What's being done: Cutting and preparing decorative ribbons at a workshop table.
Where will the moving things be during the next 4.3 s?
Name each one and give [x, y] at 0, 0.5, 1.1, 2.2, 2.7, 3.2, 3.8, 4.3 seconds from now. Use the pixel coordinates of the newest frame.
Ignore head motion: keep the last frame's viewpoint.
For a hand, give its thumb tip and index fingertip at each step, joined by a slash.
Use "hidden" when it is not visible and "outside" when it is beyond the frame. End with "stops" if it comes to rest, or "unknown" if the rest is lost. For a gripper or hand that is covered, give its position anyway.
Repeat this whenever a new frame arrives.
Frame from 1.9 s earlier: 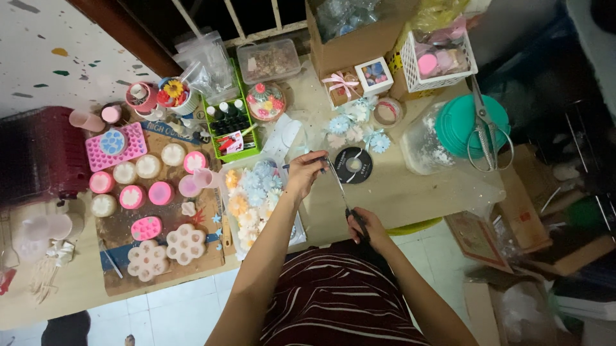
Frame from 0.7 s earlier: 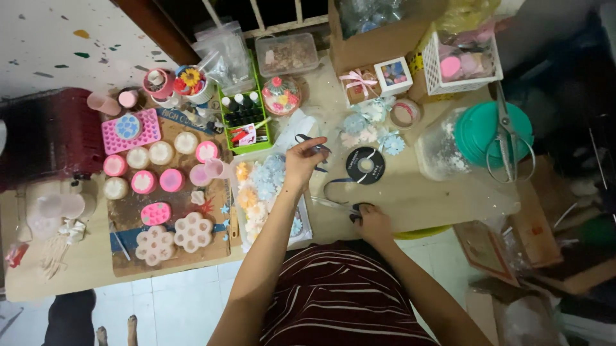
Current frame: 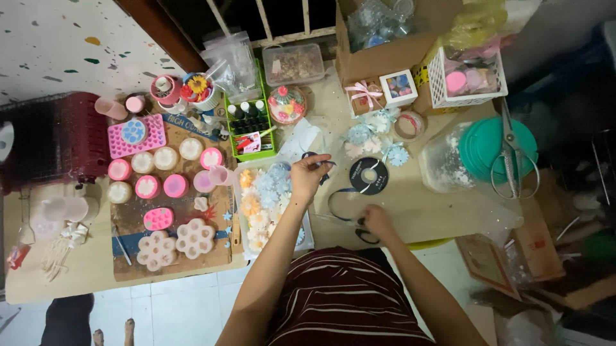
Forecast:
black ribbon spool: [369, 176] [374, 179] [396, 202] [414, 197] stops
navy ribbon strip: [314, 159] [319, 166] [333, 175] [359, 179] [364, 188] [324, 175] [311, 161] [311, 161]
navy ribbon strip: [332, 197] [332, 197] [363, 200] [383, 191] [383, 189] [464, 166] [438, 178] [432, 172]
left hand: [330, 166]/[329, 157] [338, 178]/[337, 170] [346, 193]/[346, 191] [370, 168]/[368, 174] [369, 169]/[372, 178] [331, 154]/[327, 150] [425, 174]/[430, 163] [405, 164]/[415, 160]
right hand: [367, 215]/[368, 215] [367, 196]/[371, 179] [375, 217]/[395, 200] [386, 202]/[390, 193] [388, 190]/[386, 185] [493, 161]/[494, 156] [438, 169]/[435, 163] [454, 167]/[449, 155]

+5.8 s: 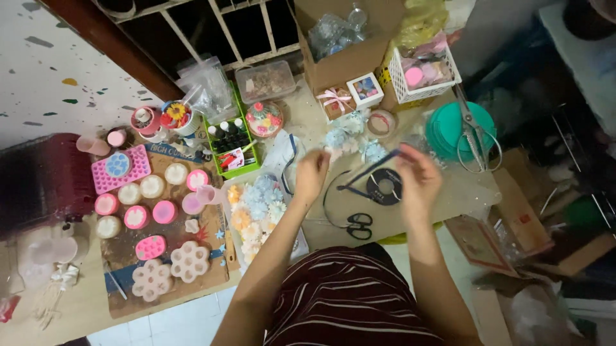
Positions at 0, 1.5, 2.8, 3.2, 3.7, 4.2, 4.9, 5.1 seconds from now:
navy ribbon strip: [373, 166] [374, 165] [374, 164] [376, 166] [368, 152] [356, 140] [325, 138] [321, 140]
left hand: [330, 162]/[330, 160] [359, 205]/[357, 199] [372, 165]/[366, 141] [372, 167]/[369, 161] [369, 151]/[365, 146] [350, 121]/[345, 115] [289, 93]/[285, 96] [279, 95]/[274, 98]
right hand: [398, 162]/[402, 147] [400, 169]/[402, 155] [373, 176]/[378, 168] [375, 176]/[390, 168] [373, 164]/[363, 162] [368, 162]/[362, 156] [364, 177]/[360, 176] [364, 182]/[360, 184]

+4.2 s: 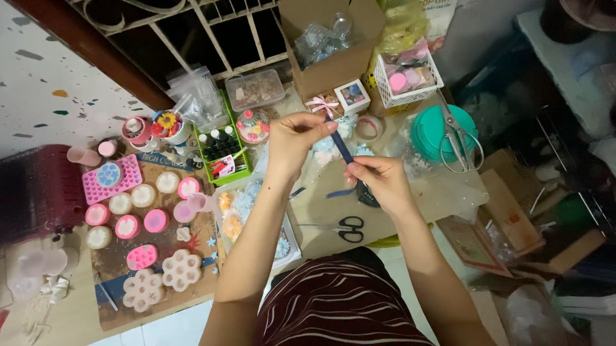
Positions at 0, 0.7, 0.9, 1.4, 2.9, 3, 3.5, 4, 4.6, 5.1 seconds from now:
black-handled scissors: [339, 228] [339, 228] [339, 228] [339, 228] [355, 222] stops
navy ribbon strip: [341, 146] [314, 145] [310, 147] [324, 170] [313, 173] stops
left hand: [333, 128]/[328, 122] [277, 104]/[273, 106] [268, 105]/[263, 108] [351, 193]/[352, 182] [325, 178]/[328, 170] stops
right hand: [353, 167]/[348, 162] [354, 183]/[350, 182] [354, 187]/[350, 190] [354, 189]/[349, 186] [362, 227]/[352, 243] [359, 225]/[351, 241] [355, 228]/[355, 236] stops

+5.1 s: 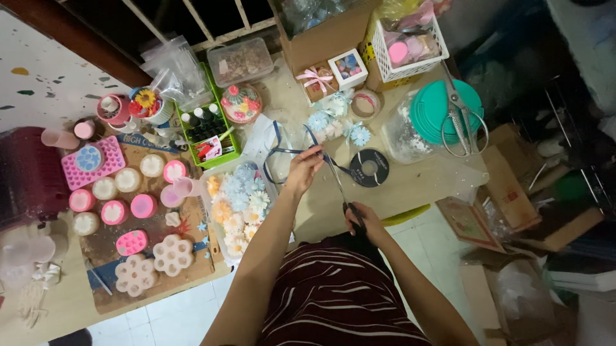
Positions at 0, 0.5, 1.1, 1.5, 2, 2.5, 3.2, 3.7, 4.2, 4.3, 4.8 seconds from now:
black-handled scissors: [346, 204] [346, 203] [338, 205] [327, 198] stops
black ribbon spool: [369, 167] [369, 167] [369, 167] [369, 167] [350, 154] [345, 150] [333, 168] stops
navy ribbon strip: [304, 152] [303, 151] [299, 141] [284, 128] [278, 117] [289, 147] [265, 151] [269, 154] [221, 158] stops
navy ribbon strip: hidden hidden [333, 153] [329, 146] [343, 134] [390, 107] [328, 151] [352, 143] [338, 154] [335, 150] [369, 176]
left hand: [319, 157]/[320, 147] [318, 157]/[319, 147] [301, 154]/[304, 143] [303, 148]/[300, 138] [306, 154]/[300, 136] [322, 159]/[319, 137] [326, 161]/[325, 132] [289, 141]/[285, 142] [322, 113]/[331, 116] [313, 101]/[320, 105] [333, 124]/[326, 126]
right hand: [346, 210]/[347, 216] [347, 210]/[348, 219] [342, 218]/[350, 208] [324, 171]/[330, 164] [345, 151]/[347, 148] [384, 124]/[389, 117] [341, 161]/[340, 155] [361, 163]/[364, 157] [364, 203]/[364, 198] [372, 210]/[370, 205] [392, 191]/[393, 186]

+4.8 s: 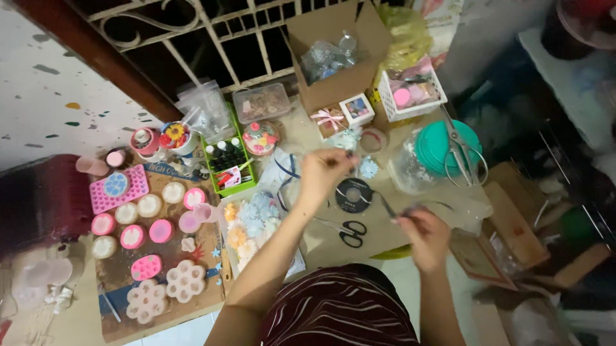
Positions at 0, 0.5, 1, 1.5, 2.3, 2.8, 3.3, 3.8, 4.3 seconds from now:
black ribbon spool: [353, 195] [353, 195] [353, 195] [353, 195] [353, 195] [337, 195] [339, 194] [348, 206] [348, 206]
navy ribbon strip: [387, 205] [363, 191] [359, 191] [360, 195] [348, 179] [330, 160] [329, 148] [336, 155] [344, 187]
left hand: [352, 159]/[345, 160] [356, 182]/[366, 183] [349, 183]/[363, 178] [357, 189]/[360, 182] [350, 173]/[352, 167] [310, 134]/[310, 125] [300, 106]/[297, 96] [327, 158]/[303, 142] [344, 195]/[351, 183]
right hand: [406, 221]/[407, 217] [369, 213]/[373, 214] [366, 214]/[370, 215] [364, 208]/[370, 196] [355, 194]/[352, 187] [358, 195]/[354, 190] [367, 200]/[362, 196] [360, 193]/[355, 192] [354, 199]/[351, 197]

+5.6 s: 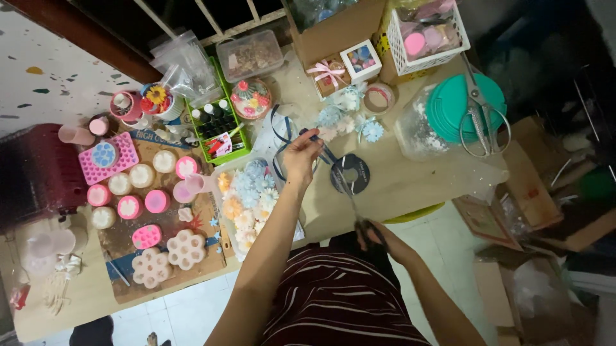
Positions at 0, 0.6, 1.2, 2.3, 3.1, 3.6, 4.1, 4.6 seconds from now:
black-handled scissors: [358, 217] [343, 199] [343, 200] [344, 201] [343, 201] [343, 201] [385, 188] [386, 175]
navy ribbon strip: [318, 145] [312, 143] [311, 143] [314, 144] [314, 145] [313, 146] [311, 148] [287, 120]
left hand: [321, 143]/[318, 132] [318, 143]/[313, 135] [317, 144]/[313, 135] [320, 147]/[315, 137] [320, 148]/[315, 138] [318, 148]/[313, 139] [306, 144]/[300, 132] [289, 127]/[282, 110]
right hand: [369, 227]/[367, 235] [344, 212]/[345, 213] [345, 211]/[346, 215] [347, 208]/[346, 215] [346, 208]/[347, 219] [347, 208]/[349, 221] [380, 196]/[393, 195] [383, 189]/[397, 184]

